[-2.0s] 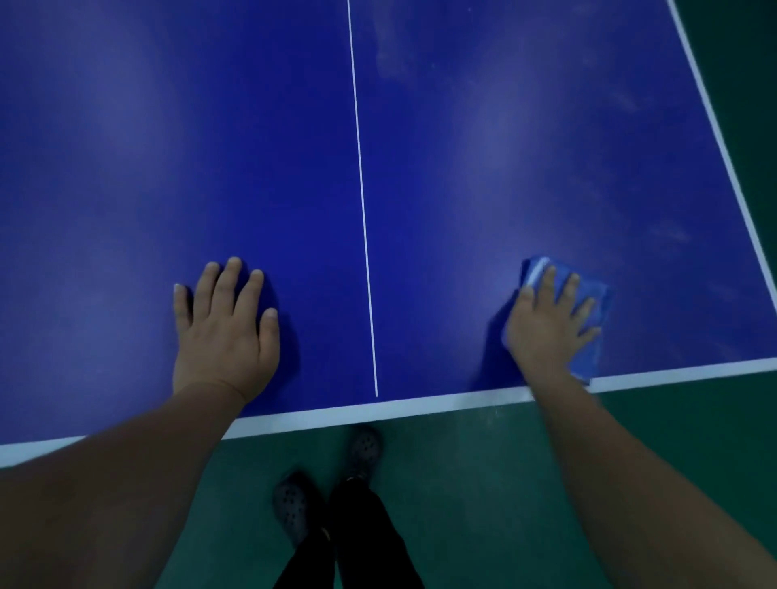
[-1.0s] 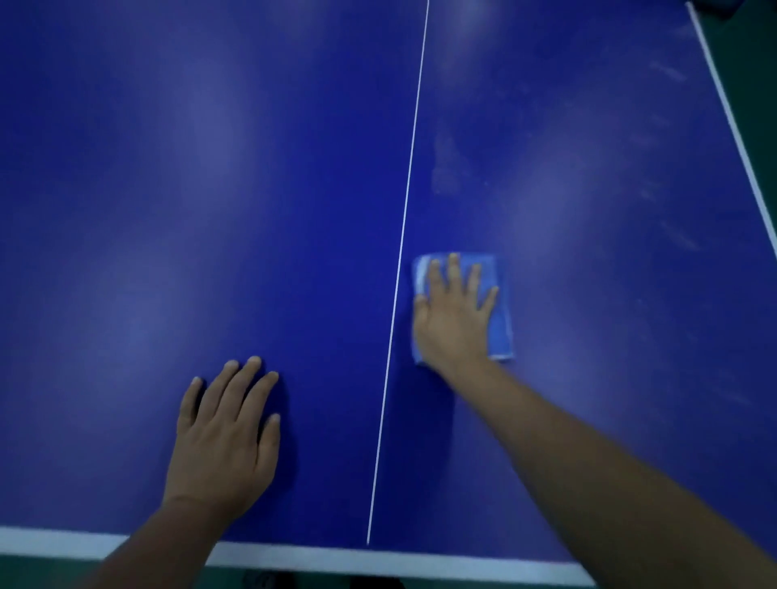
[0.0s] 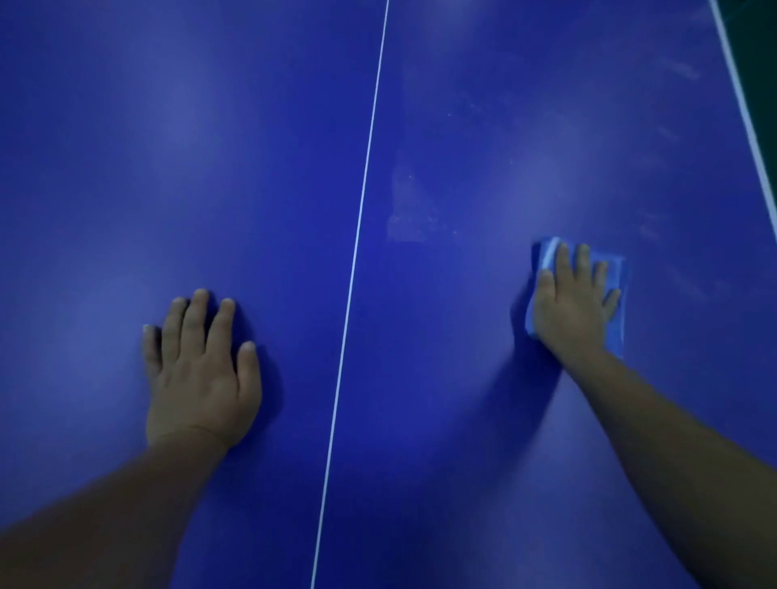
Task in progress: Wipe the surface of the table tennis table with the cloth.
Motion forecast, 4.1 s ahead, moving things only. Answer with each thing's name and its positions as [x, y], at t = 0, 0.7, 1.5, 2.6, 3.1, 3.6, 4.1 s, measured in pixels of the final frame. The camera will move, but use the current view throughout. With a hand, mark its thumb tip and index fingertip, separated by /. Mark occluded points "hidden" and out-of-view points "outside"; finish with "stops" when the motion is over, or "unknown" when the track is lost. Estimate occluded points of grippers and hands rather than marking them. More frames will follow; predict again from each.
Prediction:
folded blue cloth: [578, 298] [528, 220] [526, 237] [464, 161] [537, 166] [546, 202] [533, 404]
right hand: [547, 278]/[565, 250] [505, 198]/[525, 175] [491, 228]/[503, 198] [428, 156]/[432, 126] [504, 155]/[514, 128] [505, 194]/[513, 163] [491, 420]/[471, 379]

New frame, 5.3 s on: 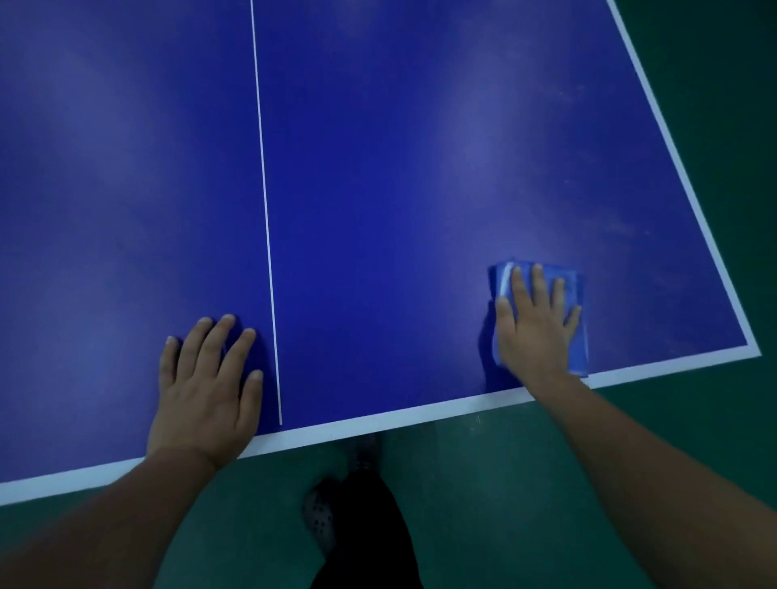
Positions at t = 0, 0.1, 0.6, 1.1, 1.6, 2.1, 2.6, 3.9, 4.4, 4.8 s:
folded blue cloth: [540, 318] [507, 317] [419, 306] [581, 331] [716, 313] [685, 314] [709, 301] [700, 312] [535, 253] [679, 257]
left hand: [252, 370]/[240, 336] [252, 369]/[240, 336] [251, 367]/[241, 332] [369, 365]/[344, 331] [504, 348]/[464, 316] [499, 348]/[462, 317] [495, 349]/[458, 318] [499, 348]/[464, 319] [498, 340]/[453, 317] [494, 347]/[456, 324]
right hand: [505, 296]/[521, 266] [472, 287]/[495, 259] [370, 305]/[373, 268] [546, 311]/[558, 281] [689, 288]/[701, 267] [653, 303]/[650, 275] [676, 291]/[672, 264] [665, 296]/[665, 272] [510, 259]/[499, 227] [652, 242]/[657, 219]

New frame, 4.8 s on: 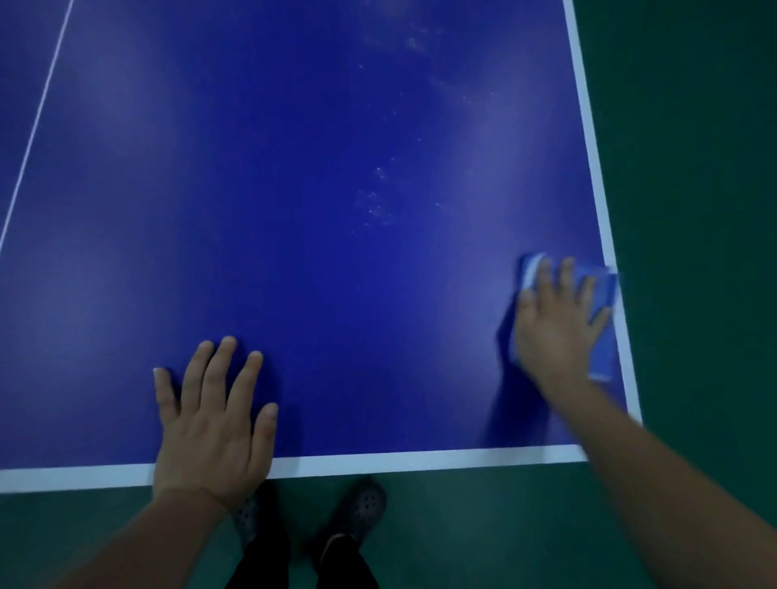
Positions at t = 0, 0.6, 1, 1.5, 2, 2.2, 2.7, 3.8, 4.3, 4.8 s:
folded blue cloth: [566, 317] [605, 397] [489, 332] [421, 373] [501, 344] [361, 304] [544, 186] [571, 153] [574, 140] [584, 267]
left hand: [265, 401]/[246, 362] [268, 401]/[244, 360] [263, 401]/[245, 355] [203, 403]/[188, 361] [275, 331]/[257, 292] [270, 328]/[232, 282] [284, 333]/[267, 293] [397, 339]/[355, 309] [454, 359]/[419, 326] [454, 358]/[420, 324]
right hand: [534, 293]/[552, 265] [565, 378]/[577, 344] [448, 312]/[465, 275] [378, 364]/[384, 323] [457, 328]/[469, 297] [310, 307]/[313, 267] [519, 162]/[537, 145] [536, 144]/[537, 118] [541, 140]/[536, 111] [551, 286]/[527, 253]

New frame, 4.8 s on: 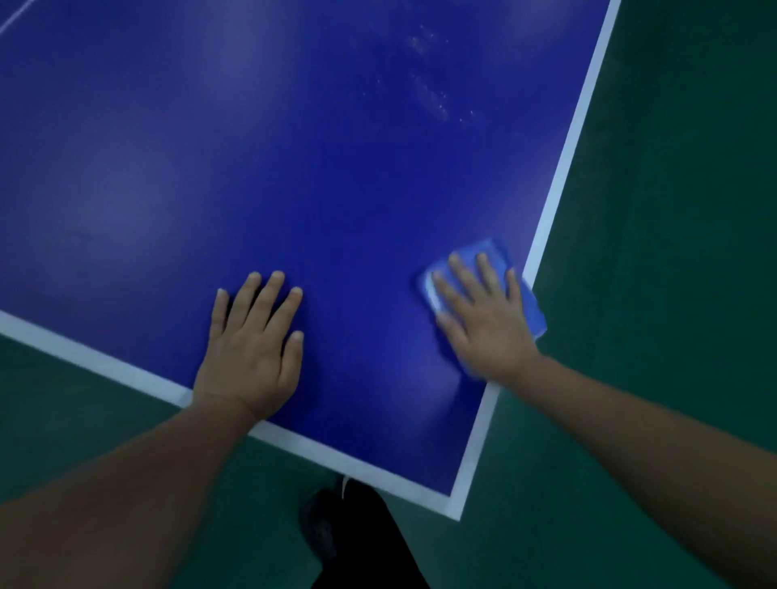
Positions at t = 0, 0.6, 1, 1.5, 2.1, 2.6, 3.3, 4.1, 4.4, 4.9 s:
folded blue cloth: [483, 305] [489, 293] [480, 268] [501, 170] [385, 9] outside [479, 139] [478, 40] [520, 167] [510, 203]
left hand: [297, 331]/[292, 291] [298, 332]/[291, 289] [295, 332]/[291, 294] [347, 253]/[306, 245] [352, 243]/[315, 232] [353, 245]/[313, 237] [354, 244]/[312, 236] [356, 238]/[310, 230] [355, 238]/[310, 228] [360, 237]/[321, 214]
right hand: [441, 310]/[437, 271] [449, 286]/[450, 250] [437, 267]/[434, 230] [461, 178]/[449, 151] [350, 14]/outside outside [486, 174]/[451, 181] [442, 50]/[426, 25] [510, 208]/[478, 198] [490, 232]/[460, 214]

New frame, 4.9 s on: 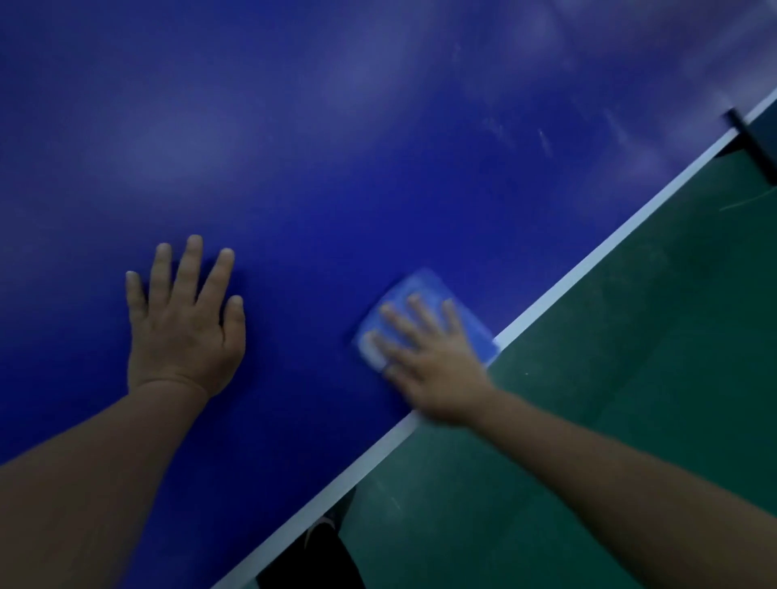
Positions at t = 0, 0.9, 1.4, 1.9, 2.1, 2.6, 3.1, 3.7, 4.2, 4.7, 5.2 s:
folded blue cloth: [426, 344] [446, 241] [461, 193] [497, 180] [585, 188] [610, 183] [441, 146] [518, 83] [524, 75] [417, 50] [463, 12]
left hand: [232, 296]/[217, 252] [242, 296]/[217, 275] [411, 219]/[368, 199] [410, 219]/[369, 202] [410, 220]/[369, 204] [407, 222]/[368, 204] [404, 225]/[367, 208] [406, 225]/[371, 209] [407, 214]/[373, 211] [405, 211]/[371, 209] [373, 114]/[337, 121]
right hand: [389, 362]/[374, 326] [410, 260]/[389, 235] [434, 214]/[411, 187] [467, 182]/[456, 152] [556, 186]/[550, 160] [580, 180]/[570, 161] [422, 167]/[396, 148] [490, 82]/[482, 61] [494, 69]/[489, 48] [401, 75]/[371, 52] [439, 11]/outside

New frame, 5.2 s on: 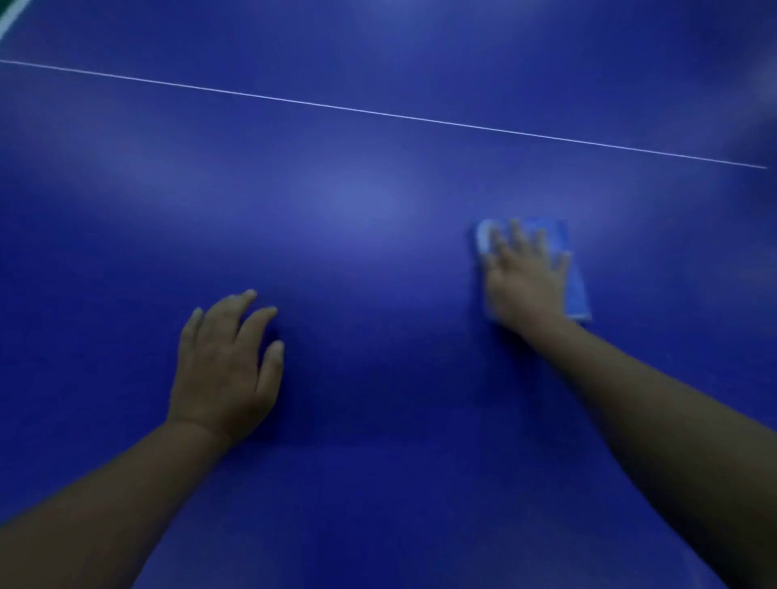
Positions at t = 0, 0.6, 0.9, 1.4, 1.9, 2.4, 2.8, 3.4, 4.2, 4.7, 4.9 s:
folded blue cloth: [531, 272] [570, 283] [420, 226] [507, 222] [430, 201] [612, 177] [515, 165] [594, 153] [616, 371] [646, 400] outside
left hand: [276, 344]/[264, 319] [342, 272]/[318, 240] [342, 274]/[320, 245] [342, 275]/[319, 248] [341, 279]/[317, 252] [342, 278]/[319, 250] [342, 277]/[317, 251] [336, 282]/[313, 252] [350, 268]/[330, 242] [431, 422]/[417, 369] [451, 476]/[444, 415]
right hand: [495, 259]/[499, 229] [530, 261]/[544, 236] [384, 226]/[378, 198] [472, 224]/[465, 197] [388, 192]/[393, 162] [589, 159]/[609, 143] [483, 164]/[484, 131] [564, 143]/[571, 117] [568, 382]/[551, 346] [593, 391]/[587, 349] outside/[612, 545]

